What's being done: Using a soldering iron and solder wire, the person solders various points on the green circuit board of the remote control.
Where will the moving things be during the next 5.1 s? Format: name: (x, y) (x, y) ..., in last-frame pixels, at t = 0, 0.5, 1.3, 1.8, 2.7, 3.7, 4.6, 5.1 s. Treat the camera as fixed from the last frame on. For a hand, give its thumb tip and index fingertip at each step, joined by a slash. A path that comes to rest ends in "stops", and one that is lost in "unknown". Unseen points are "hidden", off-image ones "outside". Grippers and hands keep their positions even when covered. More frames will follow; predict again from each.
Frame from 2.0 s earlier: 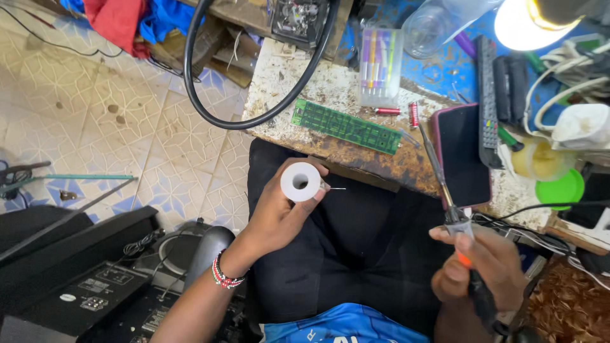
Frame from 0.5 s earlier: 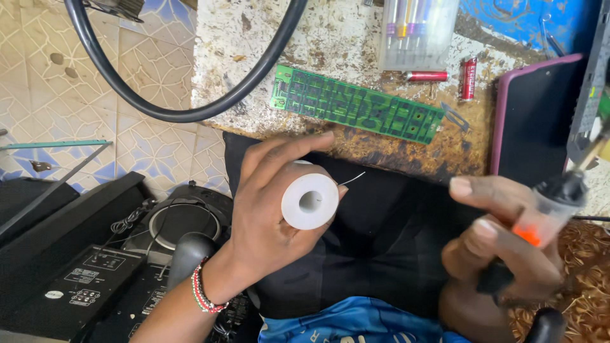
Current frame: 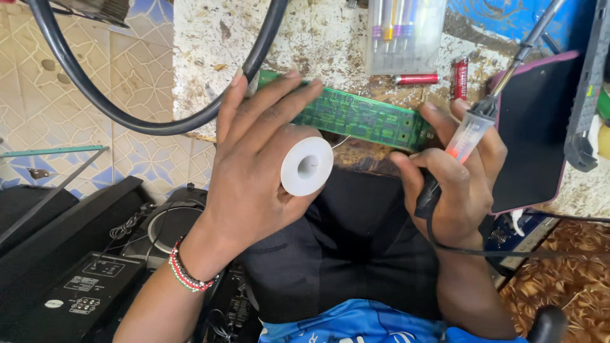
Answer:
white solder wire spool: (306, 166) (332, 191) (339, 182) (339, 180) stops
soldering iron: (483, 111) (478, 127) (505, 204) (494, 203) (494, 197) (494, 194) (495, 195) (512, 200)
green circuit board: (345, 112) (336, 145) (330, 142) stops
left hand: (331, 161)/(322, 144) (348, 190)/(347, 169) (352, 172)/(351, 166) (346, 170)/(349, 161) (346, 172)/(348, 163) (351, 170)/(348, 160) stops
right hand: (395, 164)/(418, 164) (381, 182)/(416, 179) (541, 196)/(556, 225) (556, 236)/(533, 220) (557, 232)/(532, 213) (555, 217)/(534, 205) (542, 234)/(533, 206) (579, 243)/(544, 199)

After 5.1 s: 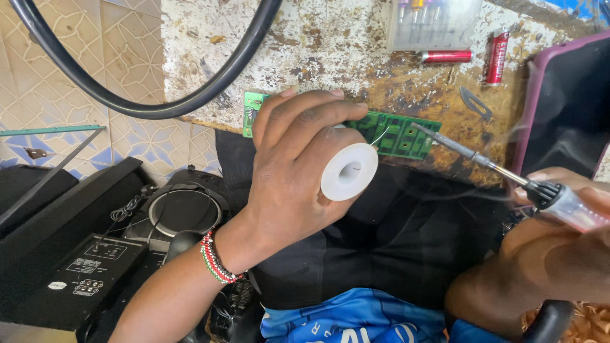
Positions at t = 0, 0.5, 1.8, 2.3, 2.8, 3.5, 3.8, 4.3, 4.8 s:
soldering iron: (543, 192) (522, 201) (503, 190) (500, 197) (507, 213) (473, 205) stops
right hand: outside/(580, 192) (600, 271)/(554, 216) (559, 222)/(537, 207) (569, 236)/(546, 216) (507, 250)/(549, 250) (486, 241)/(490, 244) (492, 249)/(493, 239) (502, 256)/(494, 246) (473, 241)/(495, 240)

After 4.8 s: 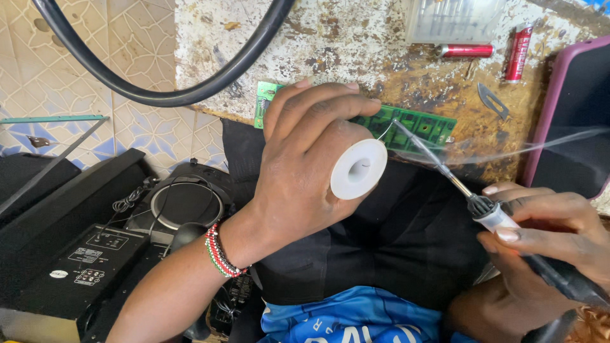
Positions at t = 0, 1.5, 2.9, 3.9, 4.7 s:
white solder wire spool: (357, 168) (359, 167) (362, 168) (359, 169) (327, 118)
soldering iron: (481, 208) (522, 181) (536, 183) (541, 187) outside
left hand: (381, 159)/(373, 147) (381, 155)/(372, 147) (388, 159)/(375, 146) (381, 157)/(371, 148) (389, 126)/(342, 90)
right hand: (481, 241)/(505, 240) (565, 201)/(558, 195) (582, 211)/(569, 203) (598, 221)/(581, 203) outside

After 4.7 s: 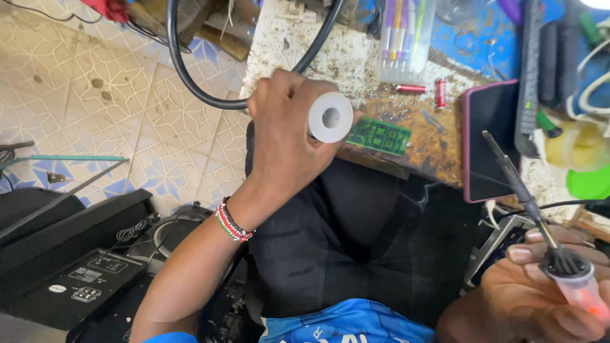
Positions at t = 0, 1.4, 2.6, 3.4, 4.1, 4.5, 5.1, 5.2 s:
white solder wire spool: (329, 117) (343, 182) (340, 177) (318, 157) (335, 176) (341, 185) stops
soldering iron: (564, 262) (413, 189) (446, 188) (459, 193) (490, 197) (477, 192) (471, 187) (472, 189)
left hand: (361, 120)/(337, 104) (378, 221)/(369, 202) (369, 204)/(363, 200) (359, 168)/(349, 171) (350, 164)/(351, 153) (353, 172)/(350, 156) stops
right hand: (587, 319)/(544, 276) (374, 226)/(390, 227) (398, 219)/(418, 228) (408, 219)/(430, 228) (540, 222)/(524, 204) (514, 220)/(477, 204) (508, 204)/(491, 186) (511, 209)/(490, 186)

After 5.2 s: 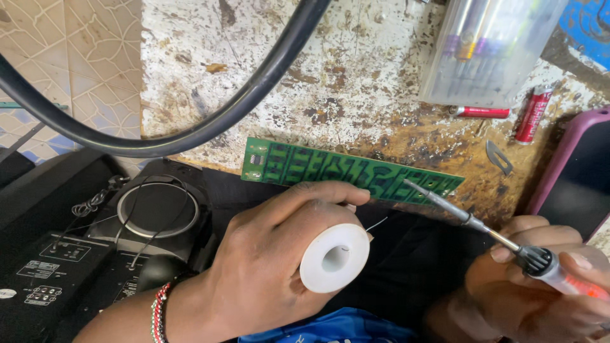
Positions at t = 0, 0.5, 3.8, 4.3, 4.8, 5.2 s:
white solder wire spool: (335, 257) (333, 259) (360, 227) stops
soldering iron: (535, 260) (532, 259) outside outside outside outside
left hand: (356, 251)/(353, 231) (349, 251)/(353, 231) outside unknown
right hand: (601, 324)/(567, 264) (593, 320)/(569, 260) outside outside outside outside

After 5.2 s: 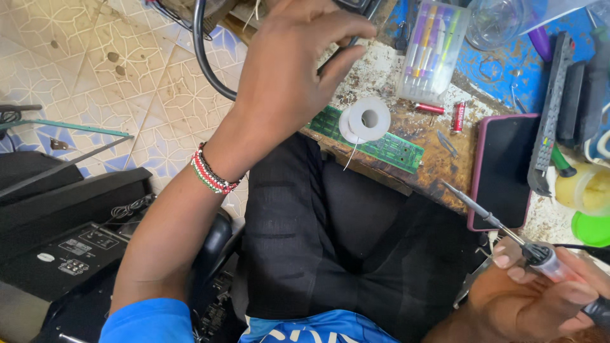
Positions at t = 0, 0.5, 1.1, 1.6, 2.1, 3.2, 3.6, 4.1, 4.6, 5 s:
soldering iron: (537, 254) (534, 252) (545, 254) (456, 230) (449, 222) (445, 233) (474, 231) (475, 261) (446, 232) (440, 224)
small coil component with thin wire: hidden hidden hidden (362, 229) (358, 241) hidden hidden (284, 172) (289, 169) (290, 169)
left hand: (363, 58)/(373, 40) (389, 103)/(398, 101) (377, 71)/(376, 64) (356, 250)/(357, 245) (353, 252)/(352, 245) (367, 252)/(366, 242) (363, 245)/(357, 240) (329, 178)/(324, 178) (335, 175)/(333, 173) (335, 174)/(333, 171)
right hand: (581, 287)/(560, 268) (578, 290)/(554, 268) (579, 306)/(577, 277) (378, 274)/(425, 258) (385, 252)/(425, 261) (381, 252)/(411, 259) (418, 261)/(448, 262) (484, 276)/(473, 276) (463, 250)/(457, 234) (459, 237)/(451, 228)

